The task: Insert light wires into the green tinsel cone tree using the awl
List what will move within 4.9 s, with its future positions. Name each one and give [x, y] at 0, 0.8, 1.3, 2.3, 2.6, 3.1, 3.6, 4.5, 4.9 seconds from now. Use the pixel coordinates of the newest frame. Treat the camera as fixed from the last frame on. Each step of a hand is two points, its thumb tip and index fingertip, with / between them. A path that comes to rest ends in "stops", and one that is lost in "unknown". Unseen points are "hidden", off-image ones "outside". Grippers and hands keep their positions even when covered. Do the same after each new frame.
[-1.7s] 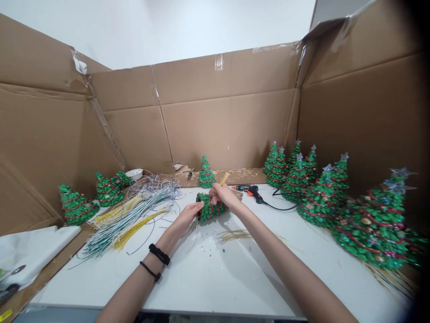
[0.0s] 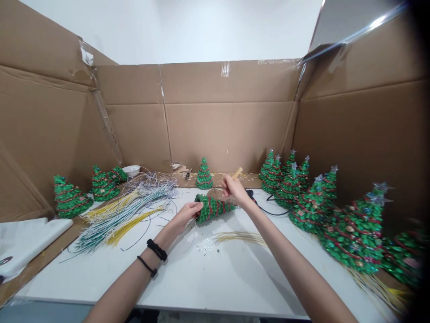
wooden-handled awl: [236, 175] [230, 230] [221, 234] [222, 235] [230, 215] [233, 218] [263, 200] [273, 199] [230, 224]
thin white light wire: hidden hidden hidden hidden hidden [224, 225] [236, 210] [241, 208] [222, 222]
left hand: [205, 203]/[204, 212] [205, 203]/[204, 209] [205, 203]/[202, 209] [197, 199]/[196, 198] [209, 210]/[212, 216] [229, 224]/[229, 229] [229, 223]/[229, 230] [230, 225]/[226, 232] [224, 223]/[221, 229]
right hand: [222, 175]/[223, 185] [218, 214]/[216, 222] [212, 221]/[210, 227] [219, 232]/[217, 234] [222, 211]/[220, 212] [219, 208]/[214, 210] [248, 190]/[244, 193] [259, 190]/[255, 184] [223, 213]/[216, 204]

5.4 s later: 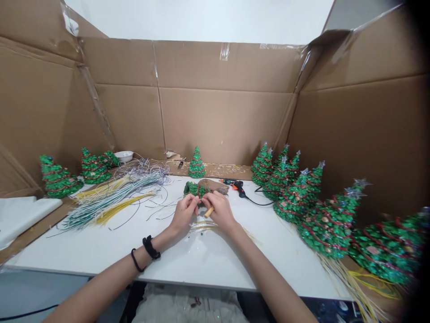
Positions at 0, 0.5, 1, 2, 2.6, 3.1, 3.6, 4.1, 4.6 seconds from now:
wooden-handled awl: [209, 212] [210, 213] [210, 212] [216, 206] [210, 207] [205, 211] [206, 210] [207, 209] [207, 206]
thin white light wire: [200, 203] [200, 203] [199, 203] [201, 194] [203, 199] hidden hidden hidden hidden
left hand: [199, 197]/[198, 206] [199, 197]/[197, 204] [197, 196]/[196, 203] [187, 193]/[184, 207] [191, 195]/[189, 205] [188, 191]/[192, 196] [189, 194]/[192, 197] [190, 195]/[196, 199] [189, 197]/[196, 197]

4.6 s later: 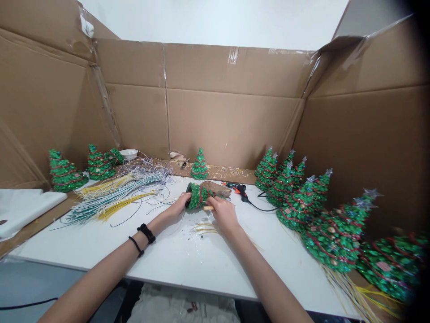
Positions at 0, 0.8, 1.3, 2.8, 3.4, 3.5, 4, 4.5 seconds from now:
wooden-handled awl: [209, 208] [209, 208] [207, 209] [205, 203] [211, 203] [209, 204] [217, 203] [213, 205]
right hand: [208, 203]/[208, 205] [209, 204]/[208, 204] [209, 205]/[206, 205] [210, 205]/[206, 199] [215, 204]/[209, 203] [213, 204]/[207, 203] [218, 203]/[214, 205] [214, 205]/[212, 205]

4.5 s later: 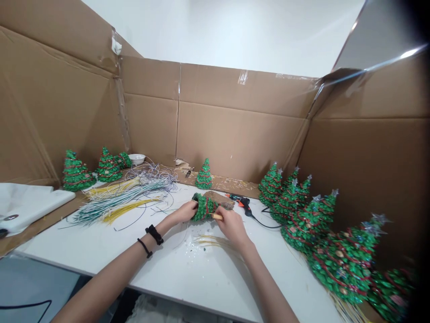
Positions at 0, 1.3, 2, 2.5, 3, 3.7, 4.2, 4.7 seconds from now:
wooden-handled awl: [217, 216] [214, 218] [223, 215] [211, 216] [219, 213] [228, 214] [225, 214] [219, 217]

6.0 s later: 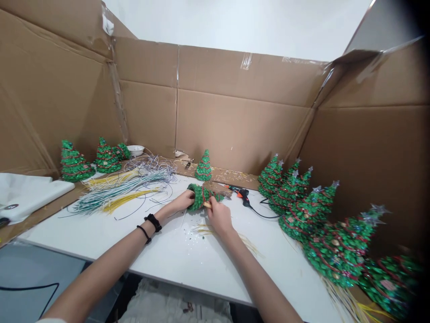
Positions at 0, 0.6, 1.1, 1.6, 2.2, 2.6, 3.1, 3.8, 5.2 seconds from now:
wooden-handled awl: [208, 205] [207, 209] [216, 200] [240, 195] [240, 195] [238, 195] stops
hot glue gun with orange trigger: [243, 193] [243, 193] [243, 193] [243, 193] [238, 189] [233, 187] [217, 191] [217, 192] [218, 188]
right hand: [209, 204]/[209, 204] [210, 206]/[207, 207] [218, 198]/[216, 201] [241, 194]/[239, 194] [238, 192]/[247, 194] [237, 194]/[239, 191] [226, 196]/[226, 192] [226, 198]/[226, 194] [230, 195]/[229, 188]

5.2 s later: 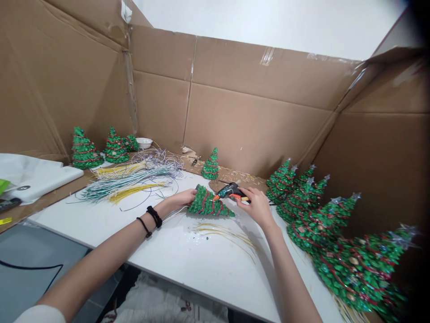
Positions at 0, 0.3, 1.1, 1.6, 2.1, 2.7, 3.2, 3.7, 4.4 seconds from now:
wooden-handled awl: [244, 199] [248, 196] [244, 197] [245, 197] [257, 195] [258, 204] [251, 195] [221, 210] [220, 208]
hot glue gun with orange trigger: [231, 189] [234, 185] [231, 187] [231, 187] [252, 186] [258, 199] stops
right hand: [238, 197]/[237, 189] [240, 193]/[241, 184] [237, 194]/[236, 186] [243, 196]/[237, 185] [249, 190]/[255, 191] [252, 199]/[259, 203] [244, 190]/[243, 189] [215, 198]/[212, 199] [215, 196]/[211, 198]

